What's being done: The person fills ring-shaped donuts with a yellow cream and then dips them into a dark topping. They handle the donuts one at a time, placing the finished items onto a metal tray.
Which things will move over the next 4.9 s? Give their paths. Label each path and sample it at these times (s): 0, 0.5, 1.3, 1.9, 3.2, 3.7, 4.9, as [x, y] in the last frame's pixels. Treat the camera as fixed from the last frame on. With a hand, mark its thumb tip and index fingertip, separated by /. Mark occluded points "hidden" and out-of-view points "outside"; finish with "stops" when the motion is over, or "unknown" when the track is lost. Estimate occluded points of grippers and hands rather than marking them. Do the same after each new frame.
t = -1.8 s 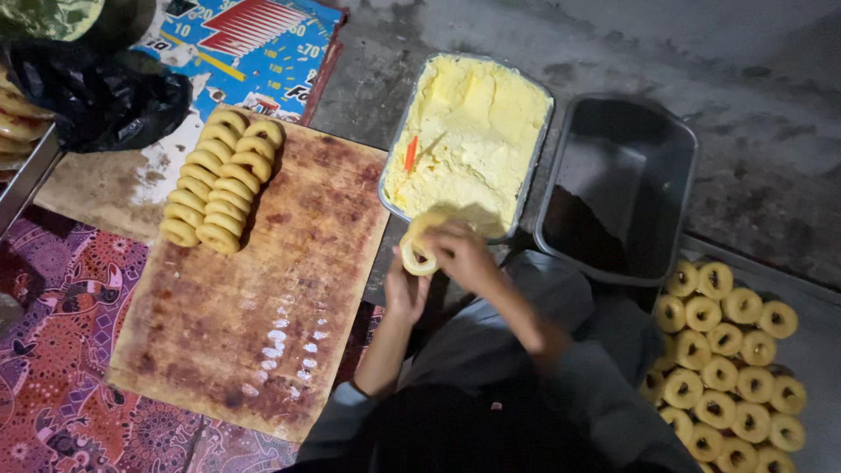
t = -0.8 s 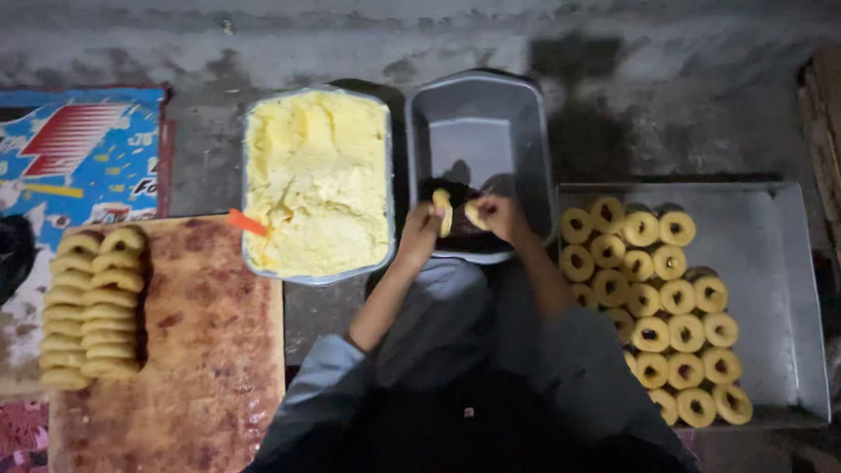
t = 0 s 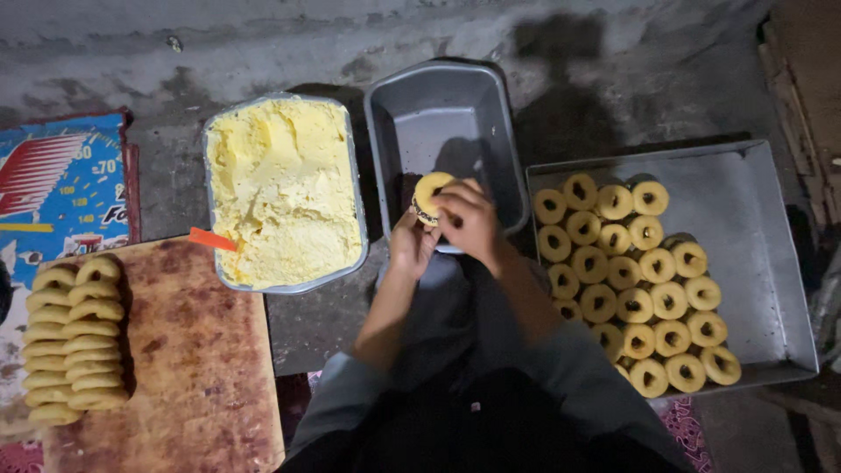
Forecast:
ring donut: [424, 210] [544, 210] hidden hidden hidden hidden hidden
ring donut: [435, 193] [549, 203] [679, 228] [652, 230] stops
ring donut: [99, 398] [99, 398] [99, 398] [99, 398] [395, 306] [319, 297] [306, 241]
ring donut: [96, 382] [96, 382] [96, 382] [96, 382] [363, 334] [306, 331] [283, 313]
left hand: [412, 206]/[428, 196] [458, 212]/[460, 200] [383, 238]/[378, 226] [127, 415]/[124, 425] [361, 329]/[349, 320] [273, 324]/[295, 314] [257, 325]/[277, 307]
right hand: [444, 210]/[441, 197] [573, 213]/[563, 201] [690, 220]/[698, 209] [585, 234]/[594, 230] [397, 309]/[396, 295] [315, 321]/[302, 310] [296, 273]/[279, 266]

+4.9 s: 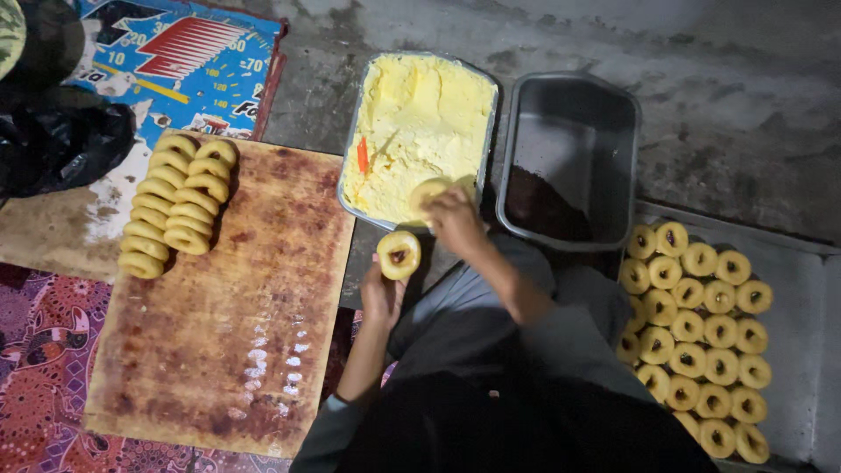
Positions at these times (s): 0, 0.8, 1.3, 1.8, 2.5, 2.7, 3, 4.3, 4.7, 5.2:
ring donut: [430, 198] [426, 199] [428, 250] [478, 236] [590, 207] [603, 220] [631, 248] [657, 263] stops
ring donut: [398, 254] [397, 254] [402, 260] [437, 251] [532, 219] [543, 199] [540, 203] [663, 315] [651, 312] [648, 298]
left hand: [376, 255]/[395, 246] [378, 261]/[392, 247] [385, 262]/[401, 250] [417, 257]/[431, 247] [526, 222]/[525, 218] [532, 204]/[528, 206] [531, 194]/[531, 204] [535, 283]/[541, 281] [254, 290]/[255, 291] [226, 217]/[180, 214]
right hand: [432, 219]/[422, 207] [429, 217]/[418, 207] [432, 271]/[421, 255] [488, 253]/[488, 236] [612, 209]/[599, 200] [626, 224]/[612, 215] [652, 259]/[645, 243] [688, 322]/[677, 312] [684, 318]/[682, 315] [633, 252]/[637, 246]

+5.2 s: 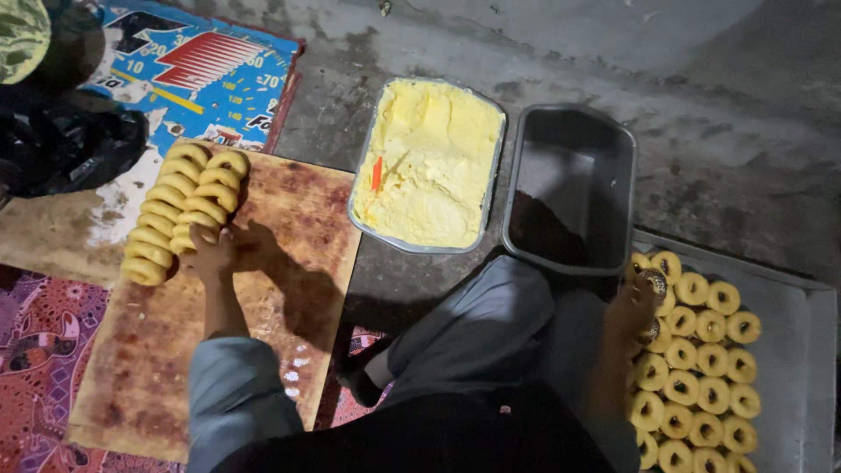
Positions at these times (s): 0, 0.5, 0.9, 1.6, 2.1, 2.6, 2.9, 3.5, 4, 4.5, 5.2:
ring donut: [192, 244] [278, 264] [419, 262] [395, 254] [411, 233] [417, 252] [425, 227] [508, 225] [562, 231] [594, 243] [626, 347]
ring donut: [196, 231] [275, 271] [393, 296] [385, 275] [391, 276] [394, 270] [401, 269] [451, 286] [539, 242] [558, 232] [596, 309]
left hand: [229, 223]/[182, 217] [271, 267]/[242, 275] [374, 279]/[382, 279] [364, 267]/[383, 259] [368, 271]/[383, 263] [372, 269]/[390, 257] [381, 274]/[394, 259] [428, 290]/[438, 283] [516, 249]/[513, 250] [529, 228]/[534, 231] [544, 292]/[560, 291]
right hand: [630, 283]/[633, 278] [479, 279]/[478, 263] [412, 279]/[417, 257] [406, 270]/[397, 259] [411, 252]/[405, 241] [416, 275]/[411, 260] [419, 246]/[416, 235] [519, 229]/[520, 222] [579, 232]/[576, 227] [618, 249]/[608, 239] [638, 365]/[636, 354]

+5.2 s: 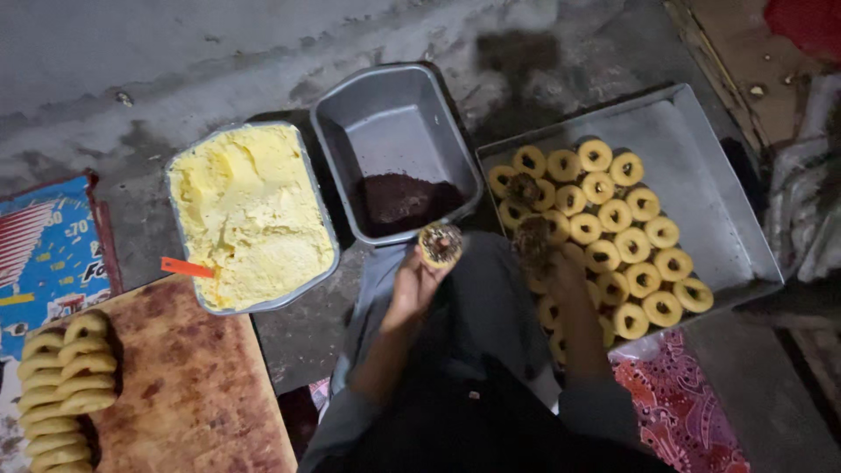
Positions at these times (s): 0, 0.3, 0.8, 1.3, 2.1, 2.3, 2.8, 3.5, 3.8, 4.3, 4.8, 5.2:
gray plastic tub of chocolate sprinkles: [396, 152] [396, 152] [396, 152] [396, 152] [396, 152] [388, 153] [380, 152] [392, 142] [400, 134] [396, 146] [399, 128] [401, 130]
ring donut: [532, 238] [541, 258] [551, 264] stops
ring donut: [440, 244] [466, 265] [485, 282] [565, 311] stops
left hand: [418, 247]/[433, 235] [444, 267]/[463, 254] [468, 279]/[485, 277] [434, 296]/[452, 292] [441, 308]/[457, 299] stops
right hand: [548, 247]/[542, 239] [561, 262]/[556, 251] [535, 284]/[523, 275] [582, 302]/[579, 298] [438, 231]/[432, 231] [429, 217]/[423, 217] [396, 205]/[402, 209] [423, 187]/[415, 194] [437, 181]/[431, 187] [417, 198]/[413, 198] [418, 196]/[419, 195] [420, 202]/[421, 202]

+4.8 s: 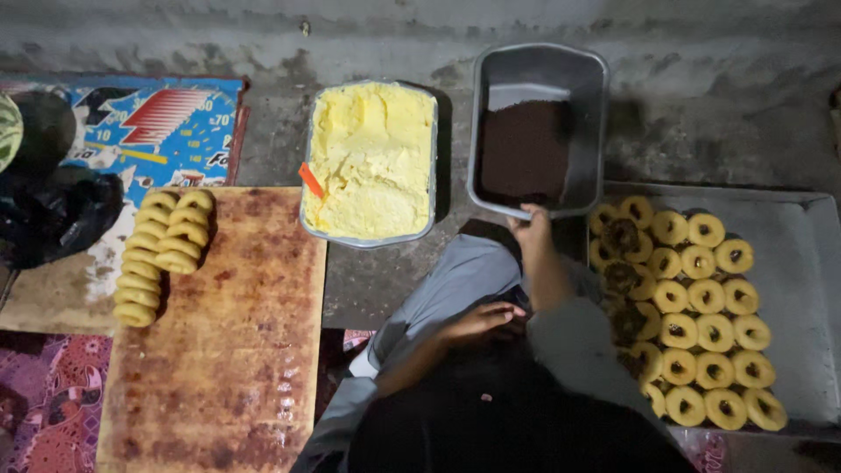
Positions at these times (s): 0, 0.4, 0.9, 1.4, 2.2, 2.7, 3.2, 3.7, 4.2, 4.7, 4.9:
gray plastic tub of chocolate sprinkles: [537, 131] [539, 134] [544, 138] [526, 160] stops
ring donut: [134, 314] [134, 314] [134, 314] [134, 314] [272, 301] [457, 268] [420, 188] [362, 226] [379, 208] [361, 253] [387, 245]
ring donut: [137, 298] [137, 298] [137, 298] [137, 298] [271, 295] [343, 252] [407, 262] [372, 265] [366, 255] [366, 268] [374, 267]
left hand: [510, 316]/[523, 316] [509, 316]/[522, 316] [482, 308]/[498, 305] [147, 298]/[96, 326] [264, 302]/[249, 311] [351, 254]/[333, 251] [408, 261]/[399, 255] [344, 265]/[364, 251] [342, 261]/[356, 246] [348, 259]/[365, 248] [348, 264]/[368, 255]
right hand: [523, 202]/[523, 202] [522, 209]/[522, 209] [525, 210]/[522, 210] [527, 223]/[524, 220] [451, 279]/[447, 263] [466, 262]/[458, 259] [413, 203]/[421, 183] [364, 236]/[357, 228] [375, 214]/[369, 208] [371, 255]/[356, 246] [390, 253]/[378, 241]

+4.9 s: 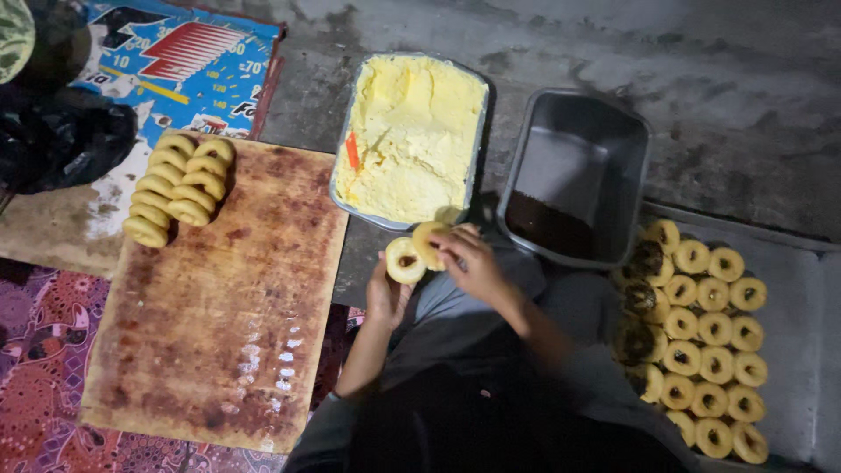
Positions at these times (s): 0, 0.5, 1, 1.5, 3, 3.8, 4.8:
ring donut: [431, 243] [451, 259] [449, 251] [456, 267] [567, 228] [651, 299] [670, 417]
ring donut: [405, 260] [433, 260] [424, 258] [432, 261] [543, 210] [546, 232] [574, 350]
left hand: [382, 254]/[403, 248] [432, 277]/[432, 264] [407, 262]/[426, 253] [424, 266]/[439, 258] [545, 218]/[540, 206] [540, 231]/[545, 234] [570, 376]/[573, 367]
right hand: [438, 253]/[429, 239] [464, 260]/[464, 246] [463, 278]/[451, 263] [471, 298]/[465, 283] [577, 230]/[572, 223] [679, 322]/[669, 307] [635, 422]/[645, 408]

